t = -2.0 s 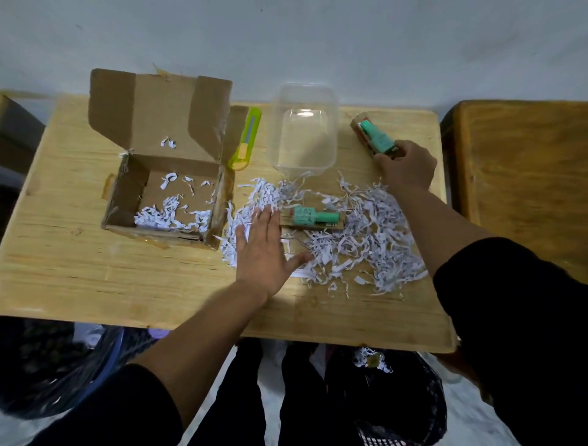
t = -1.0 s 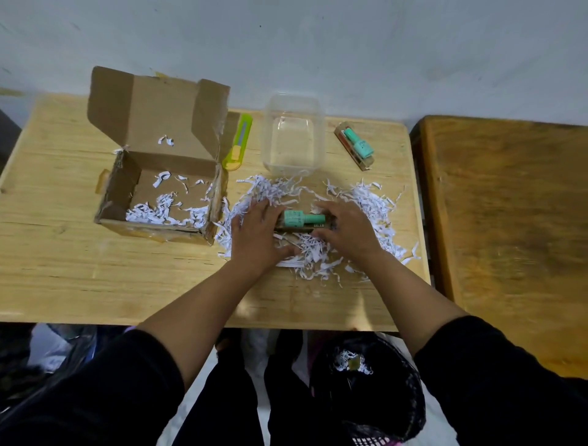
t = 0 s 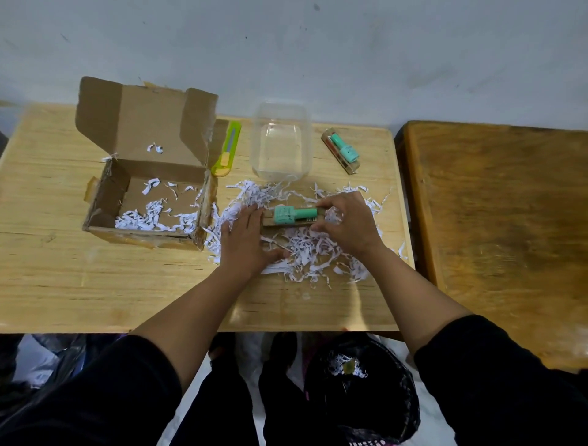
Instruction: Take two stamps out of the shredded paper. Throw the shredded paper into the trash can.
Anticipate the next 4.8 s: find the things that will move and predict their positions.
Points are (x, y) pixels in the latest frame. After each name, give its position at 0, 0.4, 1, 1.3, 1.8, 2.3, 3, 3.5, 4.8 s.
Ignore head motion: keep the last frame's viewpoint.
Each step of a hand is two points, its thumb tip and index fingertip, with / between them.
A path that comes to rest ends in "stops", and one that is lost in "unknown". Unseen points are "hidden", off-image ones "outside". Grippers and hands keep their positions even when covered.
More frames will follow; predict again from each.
green stamp with brown base: (292, 216) (329, 167) (365, 144) (361, 147) stops
pile of white shredded paper: (301, 241) (301, 241) (301, 241) (301, 241) (301, 241) (306, 235) (317, 232) (313, 223) (413, 330)
left hand: (288, 249)/(259, 205) (292, 243)/(268, 206) (293, 238)/(273, 214) (293, 240)/(273, 216) (293, 241)/(273, 218) (293, 232)/(296, 217) (279, 276)/(265, 205) (308, 262)/(304, 209) (400, 412)/(431, 383)
right hand: (311, 226)/(317, 205) (344, 185)/(354, 170) (369, 155)/(380, 153) (364, 165)/(387, 146) (371, 184)/(372, 174) (344, 218)/(341, 203) (342, 285)/(390, 221) (312, 270)/(336, 203) (403, 426)/(448, 392)

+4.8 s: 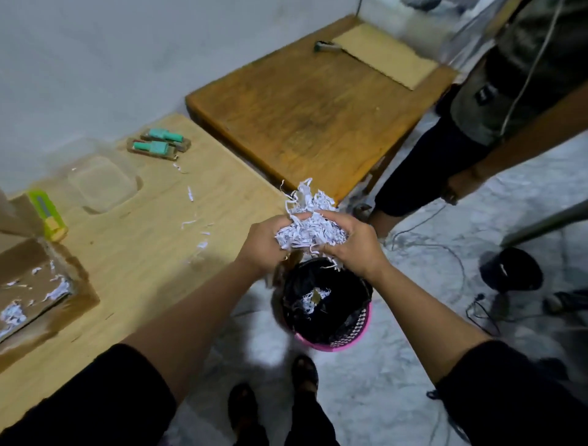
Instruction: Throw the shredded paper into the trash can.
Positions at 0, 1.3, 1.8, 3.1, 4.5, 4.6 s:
pile of white shredded paper: (309, 223) (314, 306) stops
small bunch of white paper scraps: (196, 225) (196, 225) (196, 225) (192, 203) (174, 218) (172, 217)
left hand: (305, 245)/(305, 217) (352, 243)/(340, 224) (315, 169)/(292, 136) (157, 237)/(131, 223) stops
right hand: (312, 250)/(316, 213) (367, 243)/(372, 220) (331, 180)/(334, 151) (179, 209)/(176, 170) (188, 213)/(175, 202) (181, 216)/(167, 199)

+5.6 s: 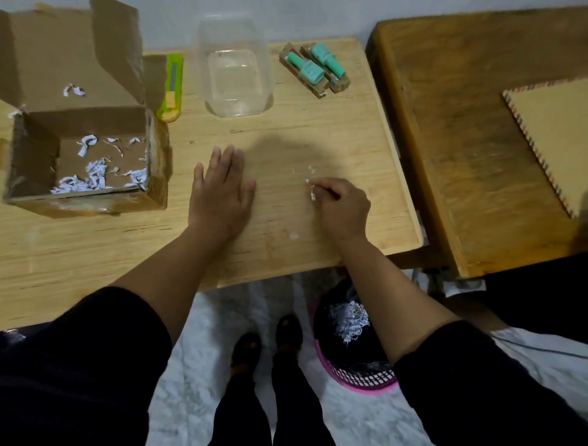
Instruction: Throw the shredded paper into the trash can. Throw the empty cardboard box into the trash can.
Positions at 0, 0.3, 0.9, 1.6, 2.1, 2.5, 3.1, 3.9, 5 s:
small bunch of white paper scraps: (311, 189) (352, 212) (326, 197) (321, 218) (323, 193) (330, 210) (415, 315) hidden hidden
left hand: (251, 180)/(237, 150) (309, 215)/(298, 178) (294, 212)/(276, 174) (293, 213)/(276, 174) (295, 215)/(277, 176) (296, 216)/(279, 178) (357, 246)/(354, 208) (353, 255)/(351, 217) (59, 91)/(23, 56)
right hand: (317, 189)/(312, 179) (358, 210)/(353, 202) (330, 200)/(331, 182) (324, 214)/(320, 210) (332, 188)/(329, 157) (336, 197)/(330, 194) (415, 304)/(410, 296) (423, 329)/(442, 297) (188, 97)/(199, 9)

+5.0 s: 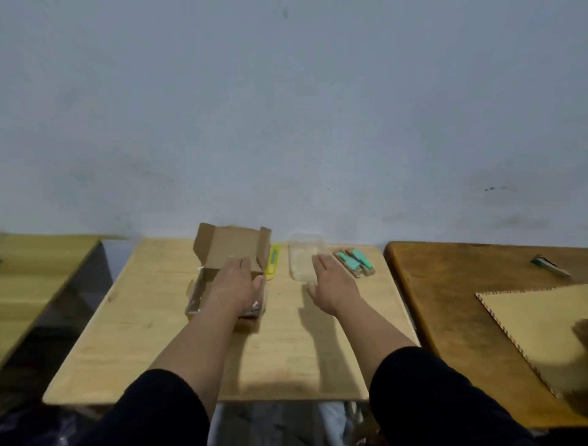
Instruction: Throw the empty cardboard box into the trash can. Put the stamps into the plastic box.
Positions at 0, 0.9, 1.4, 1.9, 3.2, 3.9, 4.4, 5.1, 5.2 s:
open brown cardboard box: (230, 271) (247, 284) (298, 259) (467, 366) outside outside hidden hidden hidden
left hand: (260, 272)/(246, 256) (212, 323)/(198, 274) (257, 306)/(249, 246) (422, 440)/(419, 336) outside (512, 312)/(498, 281) (350, 200)/(338, 193) (304, 239)/(290, 237) (304, 250)/(291, 237)
right hand: (307, 279)/(316, 249) (227, 322)/(254, 287) (268, 312)/(309, 275) outside/(531, 439) outside (563, 359)/outside (401, 217)/(413, 207) (346, 246)/(351, 239) (347, 248)/(351, 240)

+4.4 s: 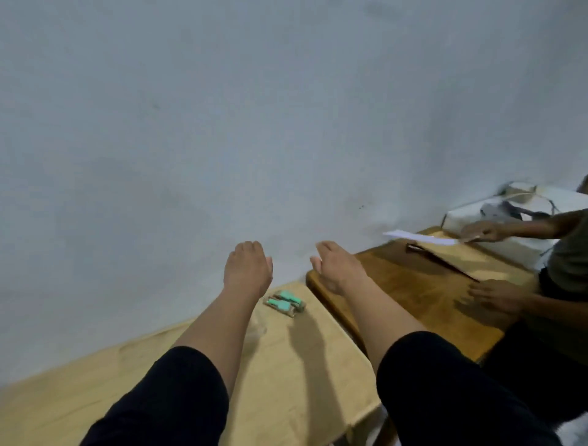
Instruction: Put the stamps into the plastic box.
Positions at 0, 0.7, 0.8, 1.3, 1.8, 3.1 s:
green stamp with red-edged brown base: (279, 305) (279, 305) (279, 305) (276, 302) (272, 293) (235, 314)
green stamp with brown base: (290, 299) (290, 299) (289, 298) (283, 295) (281, 291) (248, 307)
left hand: (267, 253)/(254, 250) (233, 301)/(217, 304) (235, 312)/(218, 303) (238, 324)/(215, 311) (255, 329)/(218, 309) (250, 327)/(218, 320)
right hand: (313, 255)/(318, 242) (274, 291)/(276, 283) (275, 293)/(276, 283) (278, 307)/(279, 288) (272, 300)/(282, 282) (259, 317)/(254, 312)

